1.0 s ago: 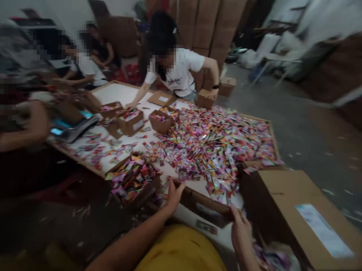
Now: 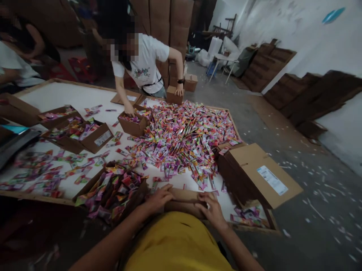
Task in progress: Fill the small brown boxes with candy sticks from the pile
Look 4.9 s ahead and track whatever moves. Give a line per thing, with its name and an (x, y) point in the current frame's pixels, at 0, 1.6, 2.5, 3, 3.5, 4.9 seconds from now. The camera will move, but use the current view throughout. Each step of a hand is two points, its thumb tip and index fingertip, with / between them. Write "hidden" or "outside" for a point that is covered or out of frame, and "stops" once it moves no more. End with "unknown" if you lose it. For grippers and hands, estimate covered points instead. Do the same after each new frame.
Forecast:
small brown cardboard box: (184, 202) (176, 176) (171, 175) (177, 176) (173, 172) (176, 177)
handful of candy sticks: hidden (183, 153) (169, 161) (176, 168) (175, 166) (174, 174)
left hand: (173, 198)/(176, 199) (170, 187)/(169, 188) (166, 171)/(167, 171) (173, 175)/(175, 168) unknown
right hand: (197, 204)/(198, 199) (180, 165)/(176, 161) (180, 173)/(176, 172) (184, 182)/(179, 184) (183, 175)/(176, 166) (178, 188)/(172, 173)

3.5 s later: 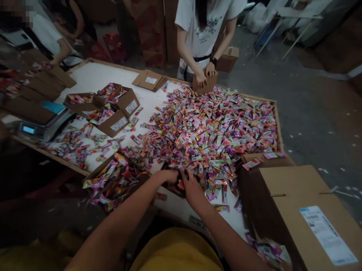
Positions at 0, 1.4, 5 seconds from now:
small brown cardboard box: (175, 181) (179, 184) (91, 169)
small brown cardboard box: (314, 222) hidden (173, 188)
handful of candy sticks: (178, 176) (177, 181) (84, 161)
right hand: (187, 185)/(181, 172) (179, 196)/(176, 177) (187, 197)/(192, 192)

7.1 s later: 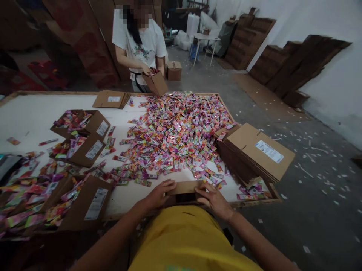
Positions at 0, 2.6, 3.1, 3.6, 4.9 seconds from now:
small brown cardboard box: (184, 193) (163, 172) (162, 168) (161, 169) (153, 170)
handful of candy sticks: hidden (160, 163) (161, 164) (161, 167) (152, 169)
left hand: (170, 195)/(177, 186) (160, 173)/(157, 157) unknown
right hand: (198, 198)/(194, 190) (174, 170)/(168, 160) (170, 168)/(165, 167) (198, 175)/(205, 172) (163, 166)/(163, 166)

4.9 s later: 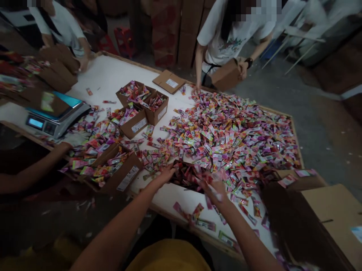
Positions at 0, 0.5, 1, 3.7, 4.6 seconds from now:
small brown cardboard box: (188, 177) (181, 170) (187, 180) hidden (132, 194)
small brown cardboard box: (337, 222) (337, 222) hidden outside (203, 199)
handful of candy sticks: (187, 175) (180, 167) (186, 178) hidden (126, 188)
right hand: (203, 181)/(201, 180) (184, 186)/(180, 169) (180, 156)/(182, 150) outside unknown

